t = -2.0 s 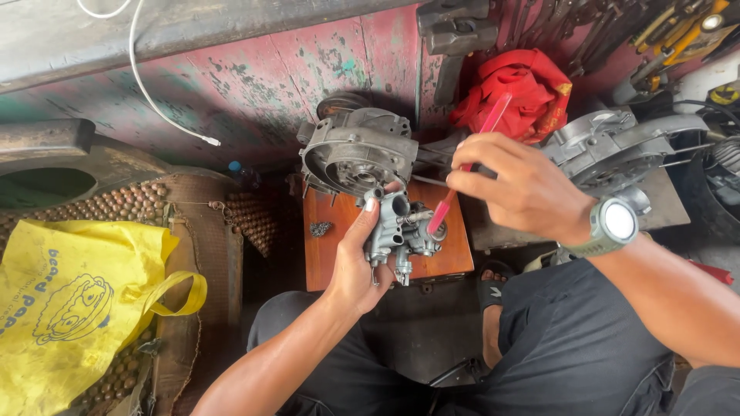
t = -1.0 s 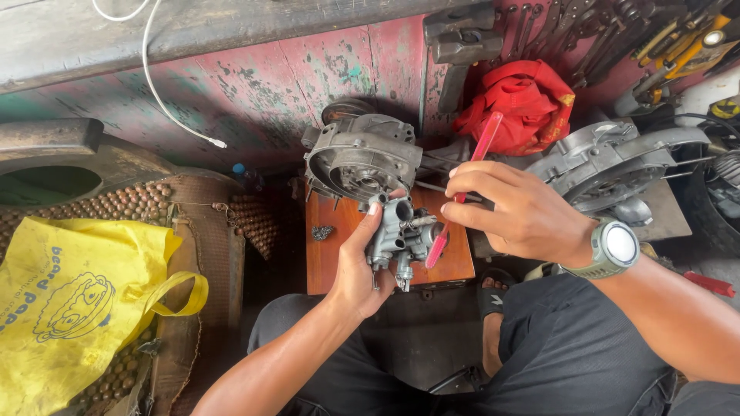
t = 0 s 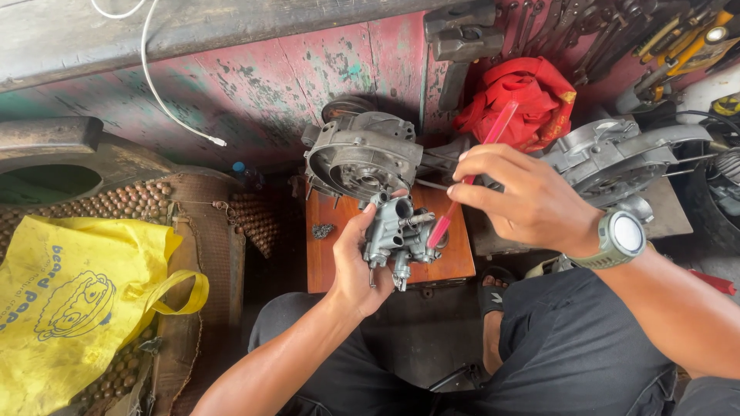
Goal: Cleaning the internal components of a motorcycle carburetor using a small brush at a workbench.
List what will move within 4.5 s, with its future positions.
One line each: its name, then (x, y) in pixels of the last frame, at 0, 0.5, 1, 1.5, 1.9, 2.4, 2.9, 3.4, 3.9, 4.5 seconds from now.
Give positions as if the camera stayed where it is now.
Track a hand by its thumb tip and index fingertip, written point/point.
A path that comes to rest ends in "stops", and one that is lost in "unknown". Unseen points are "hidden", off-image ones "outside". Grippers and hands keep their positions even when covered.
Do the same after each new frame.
silver metal carburetor: (400, 237) (399, 238) (398, 237) (400, 234) (401, 233) (399, 225) (396, 222) (395, 221) (398, 219) (385, 211)
pink toothbrush: (469, 178) (462, 196) (467, 174) (467, 180) (482, 168) (483, 181) (498, 168) (494, 169) (501, 160) (466, 211)
right hand: (478, 179)/(452, 192) (465, 199)/(444, 214) (477, 177)/(452, 185) (458, 194)/(450, 195) (474, 186)/(459, 189) (456, 204)/(451, 203) (461, 186)/(464, 191) (467, 185)/(463, 193) (485, 165)/(473, 171) (489, 217)/(497, 220)

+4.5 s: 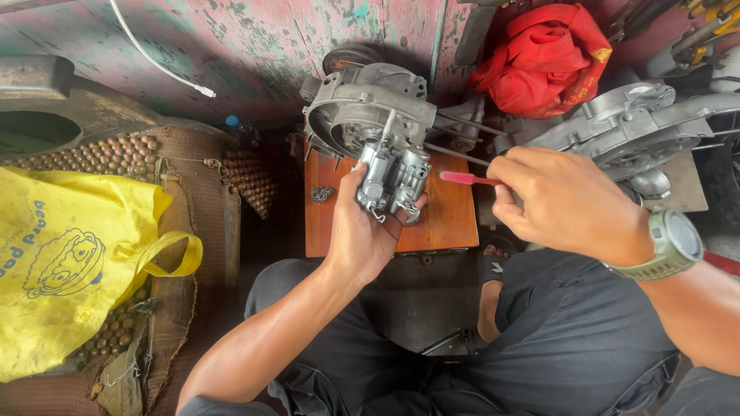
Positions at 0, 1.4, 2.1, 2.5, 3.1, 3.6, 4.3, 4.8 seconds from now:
pink toothbrush: (481, 180) (470, 172) (444, 197) (438, 193) (444, 193) (439, 192) (438, 193) (431, 192)
right hand: (506, 188)/(515, 191) (500, 182)/(498, 179) (463, 196)/(467, 200) (459, 198)/(468, 208) (468, 200)/(484, 210) (466, 197)/(478, 210) (467, 197)/(470, 205) (462, 199)/(461, 205)

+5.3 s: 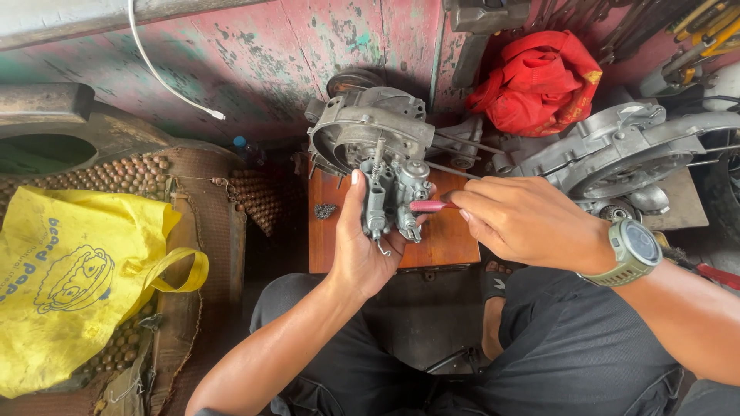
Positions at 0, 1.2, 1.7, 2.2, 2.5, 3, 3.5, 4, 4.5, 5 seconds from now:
left hand: (358, 169)/(411, 173) (347, 172)/(397, 176) (343, 167)/(401, 174) (348, 168)/(403, 178) (348, 167)/(406, 176) (343, 164)/(400, 173) (342, 164)/(399, 174) (348, 169)/(404, 171) stops

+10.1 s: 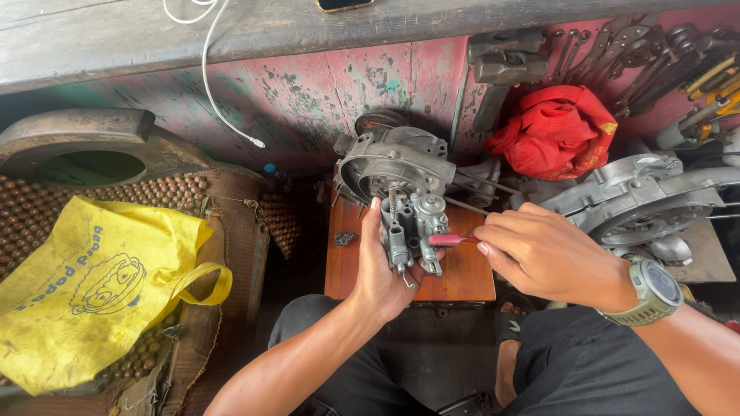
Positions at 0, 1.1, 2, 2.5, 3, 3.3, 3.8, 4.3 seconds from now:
pink toothbrush: (457, 239) (461, 237) (454, 241) (463, 238) (459, 238) (459, 237) (469, 233) (471, 227)
left hand: (376, 199)/(430, 206) (374, 196)/(434, 209) (380, 198)/(437, 209) (372, 197)/(412, 200) (372, 199)/(415, 194) (372, 196)/(420, 202) (367, 202)/(420, 191) (362, 207)/(424, 193)
right hand: (483, 247)/(483, 244) (486, 245)/(487, 243) (479, 248)/(481, 246) (488, 244)/(490, 245) (482, 246)/(486, 246) (485, 243)/(479, 235) (492, 239)/(492, 233) (488, 237)/(489, 226)

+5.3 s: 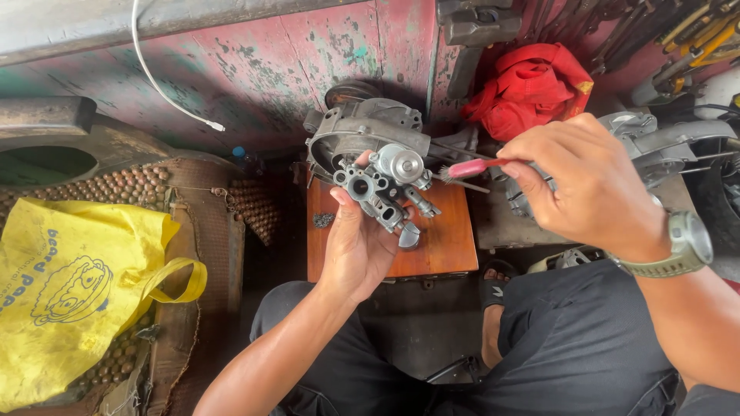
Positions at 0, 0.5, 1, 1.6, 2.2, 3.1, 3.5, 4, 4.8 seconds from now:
silver metal carburetor: (387, 188) (391, 193) (399, 196) (398, 199) (399, 200) (396, 199) (397, 198) (400, 203) (400, 204)
pink toothbrush: (488, 164) (469, 178) (474, 173) (456, 200) (452, 207) (462, 193) (469, 184) (466, 189) (476, 176)
left hand: (335, 189)/(370, 154) (335, 192)/(374, 157) (346, 193)/(384, 166) (342, 189)/(394, 168) (344, 187)/(416, 170) (343, 187)/(412, 175) (342, 186)/(411, 173) (345, 188)/(419, 179) (346, 185)/(414, 173)
right hand: (510, 162)/(509, 159) (492, 174)/(486, 172) (503, 162)/(485, 161) (491, 180)/(471, 182) (477, 189)/(465, 194) (484, 180)/(467, 179) (484, 181)/(468, 181) (495, 191)/(460, 193) (497, 188)/(467, 180)

